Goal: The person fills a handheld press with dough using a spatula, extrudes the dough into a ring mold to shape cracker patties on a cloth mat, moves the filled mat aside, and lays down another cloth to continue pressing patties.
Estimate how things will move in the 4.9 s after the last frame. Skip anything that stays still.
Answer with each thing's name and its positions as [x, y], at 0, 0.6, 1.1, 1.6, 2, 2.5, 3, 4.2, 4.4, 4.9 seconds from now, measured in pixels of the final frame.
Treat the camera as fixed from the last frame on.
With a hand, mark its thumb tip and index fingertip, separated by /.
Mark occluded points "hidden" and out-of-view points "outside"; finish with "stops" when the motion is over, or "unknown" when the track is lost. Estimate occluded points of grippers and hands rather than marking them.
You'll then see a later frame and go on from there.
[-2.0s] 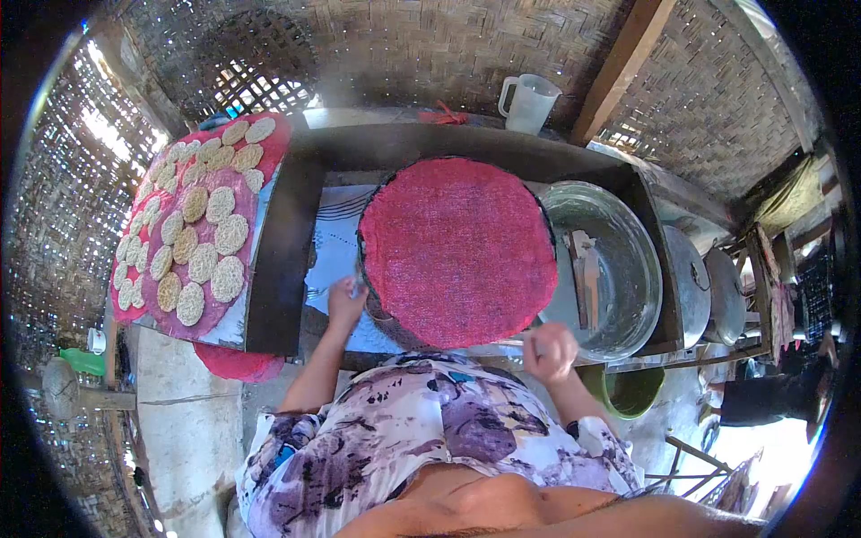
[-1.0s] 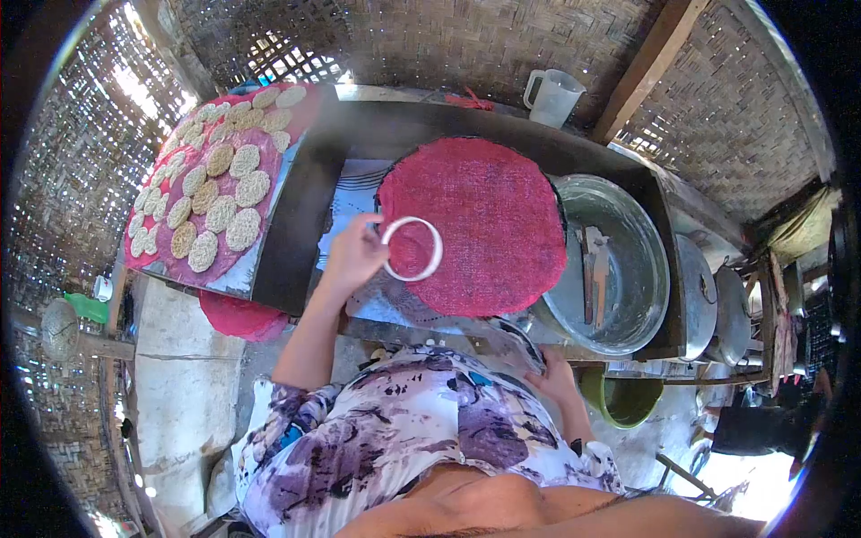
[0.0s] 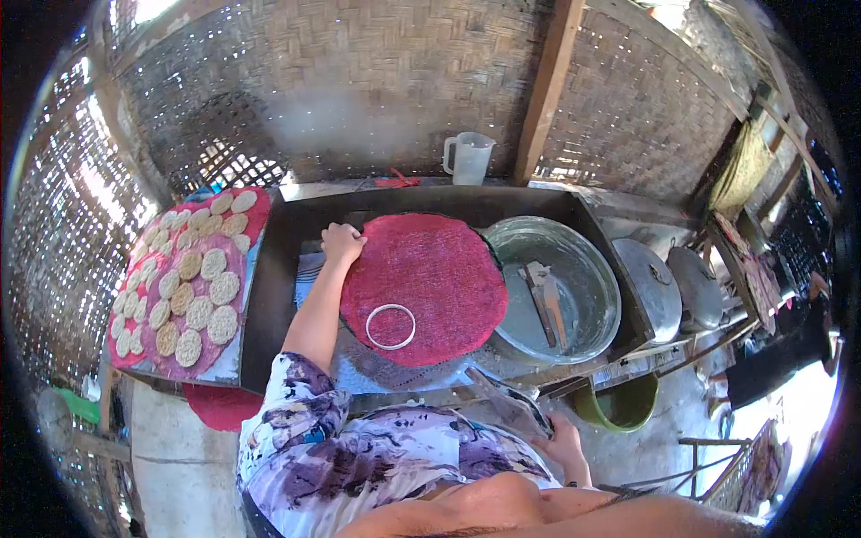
dough press barrel half: [509, 402] [501, 402] [513, 369] [409, 304] [444, 247] [517, 311] [547, 271] [491, 271] [487, 271] [479, 273]
wooden press plunger with white piston: [517, 397] [511, 395] [528, 367] [428, 292] [464, 243] [560, 309] [646, 253] [547, 277] [543, 278] [533, 280]
wooden-handled metal spatula: [540, 300] [540, 300] [540, 300] [540, 300] [540, 300] [540, 300] [540, 300] [558, 284] [552, 287] [545, 289]
left hand: [366, 239]/[355, 236] [364, 222]/[356, 220] [368, 212]/[396, 204] [325, 205]/[386, 193] [447, 254]/[438, 249] [489, 318]/[489, 307] [567, 268]/[566, 250] [521, 276]/[512, 261] [516, 277]/[506, 261] [498, 270]/[491, 256]
right hand: [529, 440]/[544, 420] [526, 439]/[542, 415] [555, 409]/[538, 401] [470, 312]/[442, 342] [471, 263]/[487, 243] [547, 303]/[567, 266] [688, 243]/[699, 245] [566, 294]/[568, 293] [556, 296]/[558, 295] [548, 293]/[546, 296]

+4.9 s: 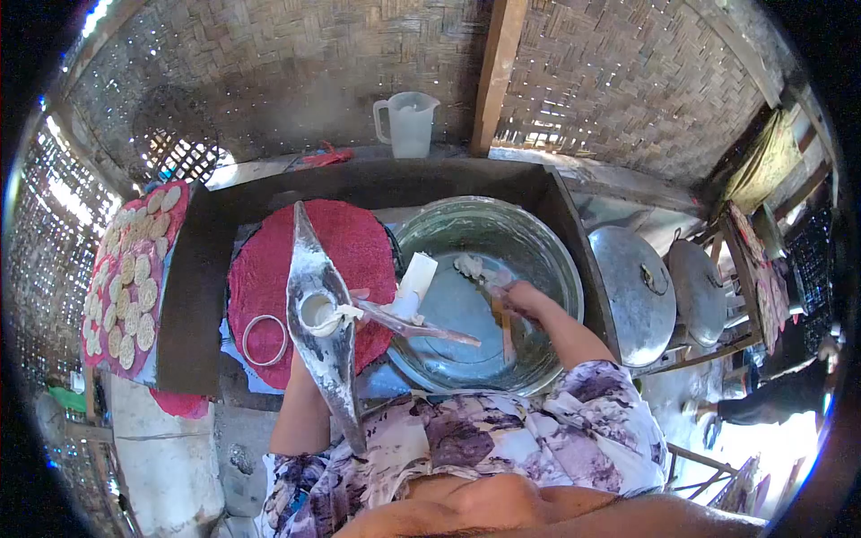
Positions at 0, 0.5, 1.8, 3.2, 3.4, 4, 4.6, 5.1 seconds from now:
dough press barrel half: [320, 312] [378, 288] [451, 285] [407, 260] [388, 254] [448, 274] [441, 263] [424, 240]
wooden press plunger with white piston: [406, 320] [436, 310] hidden [440, 321] [438, 322] [458, 332] [456, 327] [453, 306]
wooden-handled metal spatula: [495, 288] [524, 275] [560, 265] [517, 225] [504, 250] [533, 225] [518, 231] [534, 197]
portion of white dough: [468, 266] [484, 265] [489, 266] [425, 234] [408, 228] [461, 252] [447, 242] [429, 216]
left hand: [352, 305]/[343, 286] [395, 292]/[389, 272] [462, 290]/[452, 259] [414, 234]/[430, 215] [428, 267]/[425, 226] [466, 267]/[458, 245] [451, 256]/[453, 238] [428, 239]/[425, 220]
right hand: [497, 295]/[497, 296] [534, 280]/[539, 276] [592, 270]/[578, 251] [539, 238]/[541, 220] [521, 266]/[524, 249] [507, 253]/[506, 248] [546, 234]/[549, 229] [569, 221]/[575, 206]

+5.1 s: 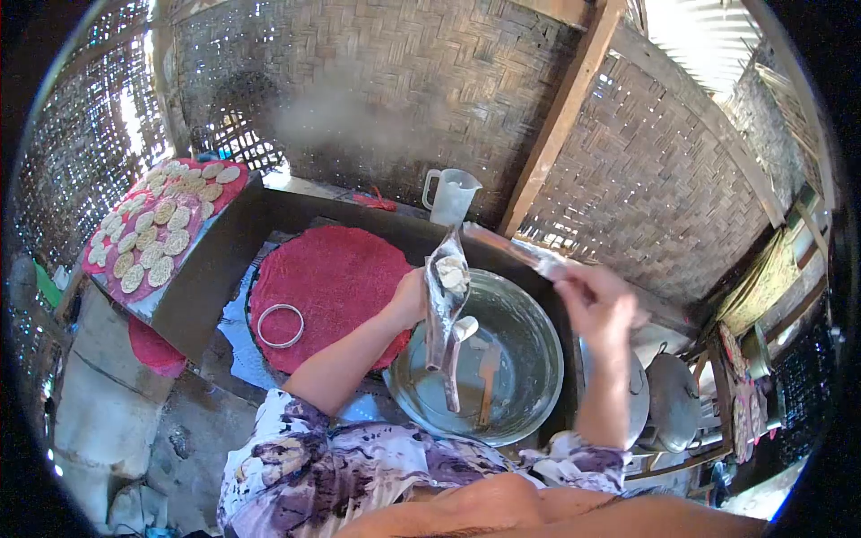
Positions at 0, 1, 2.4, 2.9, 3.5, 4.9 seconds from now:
dough press barrel half: [445, 289] [444, 293] [254, 298] [246, 307] [252, 293] [251, 297]
wooden press plunger with white piston: [453, 350] [452, 357] [341, 360] [264, 286] [233, 265] [265, 271]
wooden-handled metal spatula: [543, 264] [498, 338] [436, 386] hidden hidden hidden
portion of white dough: [452, 274] [459, 305] [270, 295] hidden hidden [279, 334]
left hand: [449, 289]/[450, 274] [441, 278]/[452, 276] [295, 319]/[299, 248] [261, 335]/[260, 312] [264, 317]/[265, 290] [203, 223]/[224, 227]
right hand: [565, 283]/[570, 273] [508, 350]/[512, 340] [398, 335]/[325, 352] [265, 354]/[260, 276] [226, 328]/[258, 250] [292, 288]/[297, 321]

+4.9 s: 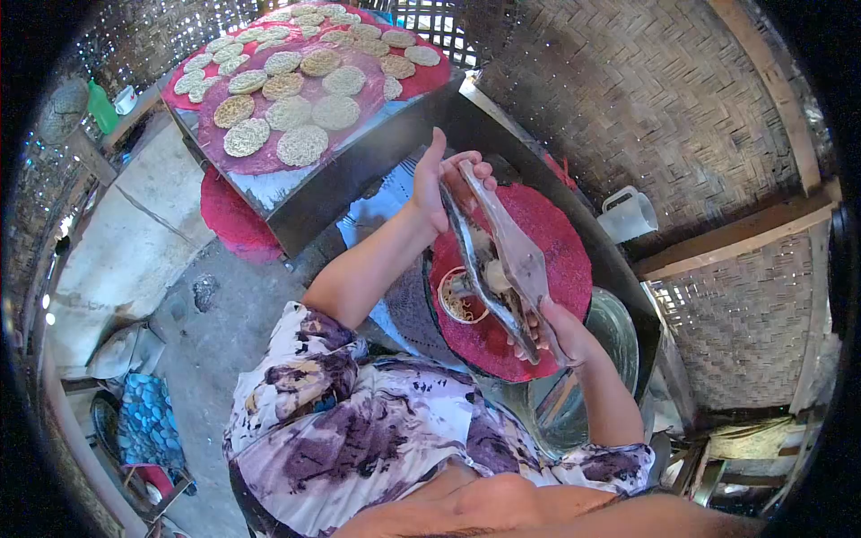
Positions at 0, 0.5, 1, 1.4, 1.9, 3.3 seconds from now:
dough press barrel half: [482, 276] [503, 283] [485, 280] [516, 284] [415, 225] [487, 214]
wooden press plunger with white piston: [518, 258] [531, 271] [512, 272] [546, 277] [397, 201] [518, 213]
left hand: [430, 129]/[471, 159] [459, 151]/[483, 184] [432, 142]/[461, 180] [463, 154]/[510, 185] [434, 214]/[439, 207] [481, 233]/[496, 187]
right hand: [544, 297]/[514, 321] [553, 312]/[540, 334] [530, 314]/[522, 328] [574, 325]/[549, 314] [501, 287]/[503, 289] [537, 264]/[488, 281]

